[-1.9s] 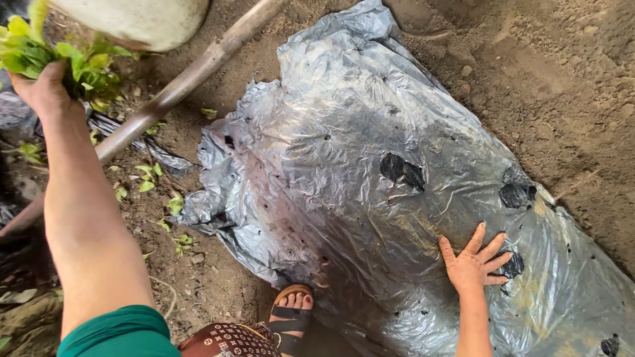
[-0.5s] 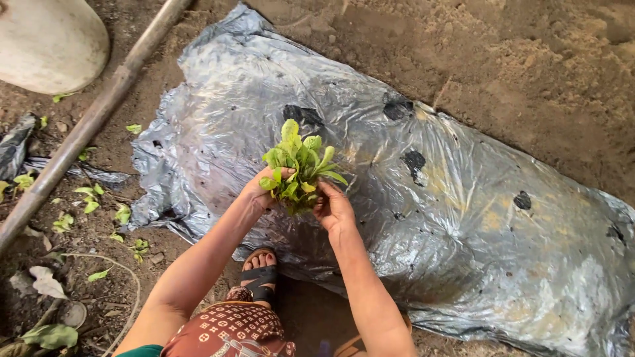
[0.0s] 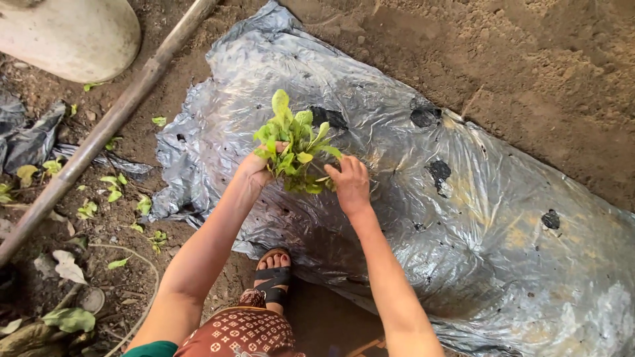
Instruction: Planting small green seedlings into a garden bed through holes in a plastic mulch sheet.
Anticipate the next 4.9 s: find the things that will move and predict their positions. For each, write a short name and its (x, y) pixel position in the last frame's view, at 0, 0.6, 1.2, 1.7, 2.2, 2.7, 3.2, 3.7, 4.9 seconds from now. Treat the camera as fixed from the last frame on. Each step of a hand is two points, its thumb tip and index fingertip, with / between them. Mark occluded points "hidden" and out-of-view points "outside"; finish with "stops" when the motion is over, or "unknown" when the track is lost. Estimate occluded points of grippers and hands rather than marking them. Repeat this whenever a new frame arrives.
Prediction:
bunch of green seedlings: (296, 147) (342, 148) (345, 166) (338, 168) (338, 168) (331, 160) (329, 161) (320, 155) (351, 161)
left hand: (289, 146)/(288, 142) (333, 150)/(337, 150) (346, 165)/(343, 156) (292, 171)/(298, 161) (314, 169)/(312, 166) (304, 168)/(300, 165) (325, 164)/(310, 138) (309, 165)/(300, 144) (359, 179)/(340, 148)
right hand: (340, 176)/(329, 166) (353, 213)/(351, 216) (369, 188)/(372, 189) (371, 216)/(374, 227) (381, 206)/(373, 206) (340, 169)/(348, 169) (374, 170)/(370, 172) (340, 147)/(348, 149) (319, 194)/(331, 156)

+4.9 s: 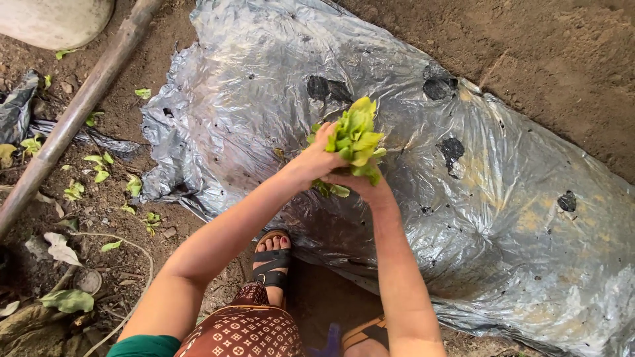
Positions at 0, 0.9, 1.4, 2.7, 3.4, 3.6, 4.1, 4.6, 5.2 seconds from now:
bunch of green seedlings: (355, 142) (409, 206) (392, 208) (381, 213) (388, 211) (375, 209) (373, 210) (361, 212) (358, 209)
small leafy green sprig: (134, 185) (134, 185) (134, 185) (134, 185) (134, 185) (134, 185) (134, 185) (134, 185) (135, 172)
left hand: (364, 162)/(342, 126) (346, 152)/(344, 150) (356, 211)/(359, 211) (344, 212)/(346, 211) (324, 149)/(322, 145) (339, 196)/(340, 205) (311, 176)/(313, 175) (265, 172)/(278, 159) (130, 167)/(132, 168)
right hand: (319, 178)/(333, 134) (388, 210)/(386, 198) (374, 211)/(368, 199) (363, 216)/(357, 200) (371, 217)/(368, 200) (359, 215)/(358, 193) (359, 217)/(353, 206) (349, 220)/(340, 211) (352, 216)/(342, 213)

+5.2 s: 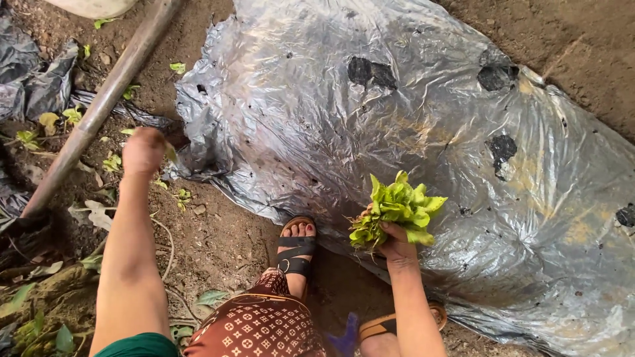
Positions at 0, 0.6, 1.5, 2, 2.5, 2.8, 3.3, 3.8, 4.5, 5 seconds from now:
bunch of green seedlings: (395, 210) (394, 204) (387, 207) (379, 200) (363, 203) (355, 207) (390, 221) (435, 217) (472, 255) (490, 274)
small leafy green sprig: (134, 139) (126, 133) (136, 135) (198, 117) hidden hidden hidden hidden hidden hidden
left hand: (164, 146)/(166, 147) (140, 137)/(121, 139) (144, 142)/(136, 140) (211, 128)/(203, 116) (319, 205)/(347, 175) (264, 156)/(296, 128) (140, 91)/(135, 72) unknown
right hand: (386, 216)/(376, 212) (384, 217)/(382, 199) (377, 213)/(366, 192) (377, 221)/(367, 196) (371, 217)/(365, 197) (367, 206)/(363, 193) (421, 228)/(418, 217) (396, 213)/(392, 205) (434, 256)/(430, 248) (450, 264)/(452, 249)

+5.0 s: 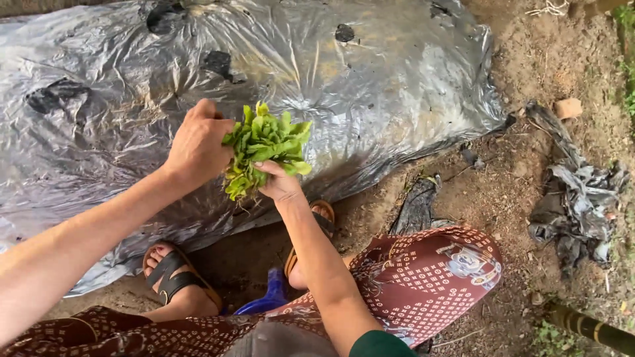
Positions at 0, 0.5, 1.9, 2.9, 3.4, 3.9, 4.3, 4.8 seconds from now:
bunch of green seedlings: (265, 149) (313, 162) (308, 158) (455, 160) (532, 161) (500, 157) (481, 149) (436, 154)
left hand: (231, 151)/(229, 140) (288, 158)/(289, 157) (223, 161)/(236, 136) outside unknown
right hand: (262, 169)/(252, 159) (314, 164)/(299, 158) (304, 168)/(307, 168) unknown

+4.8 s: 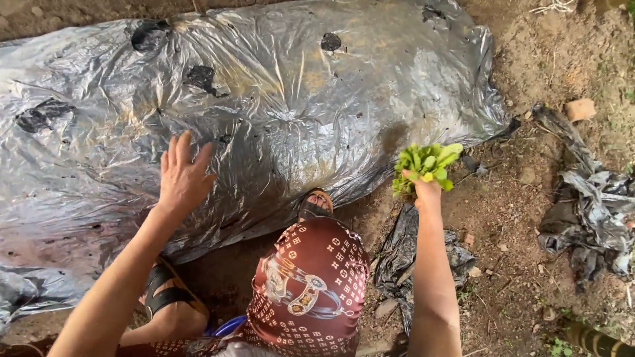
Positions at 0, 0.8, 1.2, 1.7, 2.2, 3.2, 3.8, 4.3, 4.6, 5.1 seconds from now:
bunch of green seedlings: (426, 166) (384, 202) (428, 200) (467, 99) (441, 65) (432, 77) stops
left hand: (211, 179)/(208, 147) (179, 171)/(156, 138) (183, 178)/(161, 147) (184, 177)/(161, 148) (184, 176)/(162, 145) (87, 206)/(57, 195) (47, 211)/(23, 215) unknown
right hand: (402, 172)/(425, 177) (369, 212)/(389, 201) (411, 203)/(429, 203) (453, 115)/(481, 100) (432, 75)/(459, 68) (424, 107)/(442, 84) (429, 105)/(435, 106) (456, 104)/(458, 108) (433, 109)/(437, 110) (245, 99)/(244, 90)

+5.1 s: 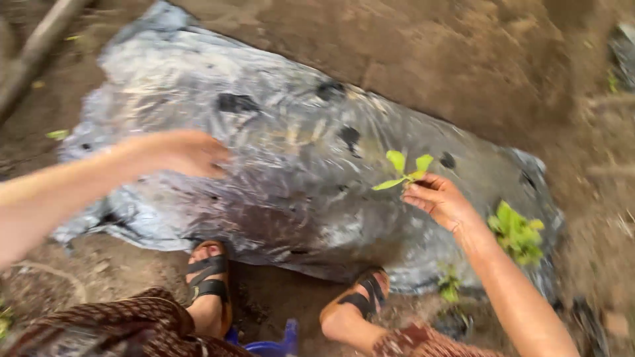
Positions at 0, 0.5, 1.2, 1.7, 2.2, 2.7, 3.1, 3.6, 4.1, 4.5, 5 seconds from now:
single green seedling: (405, 173) (222, 171) (134, 145) (114, 118) (121, 102) (117, 103) (118, 108) (120, 130) (104, 143) (110, 146) (121, 150)
left hand: (227, 170)/(230, 163) (223, 184)/(228, 185) (123, 171)/(118, 159) (120, 157)/(117, 153) (122, 156)/(120, 147) (121, 157)/(120, 154) (123, 168)/(117, 161) (115, 152)/(106, 138) (109, 146)/(102, 140) (116, 149)/(109, 146) (129, 155)/(120, 150)
right hand: (410, 188)/(412, 182) (227, 191)/(226, 187) (133, 156)/(128, 154) (114, 132)/(112, 133) (115, 116)/(115, 123) (116, 120)/(115, 120) (115, 121)/(115, 122) (122, 142)/(120, 137) (126, 148)/(116, 136) (130, 146)/(118, 135) (126, 149)/(111, 137)

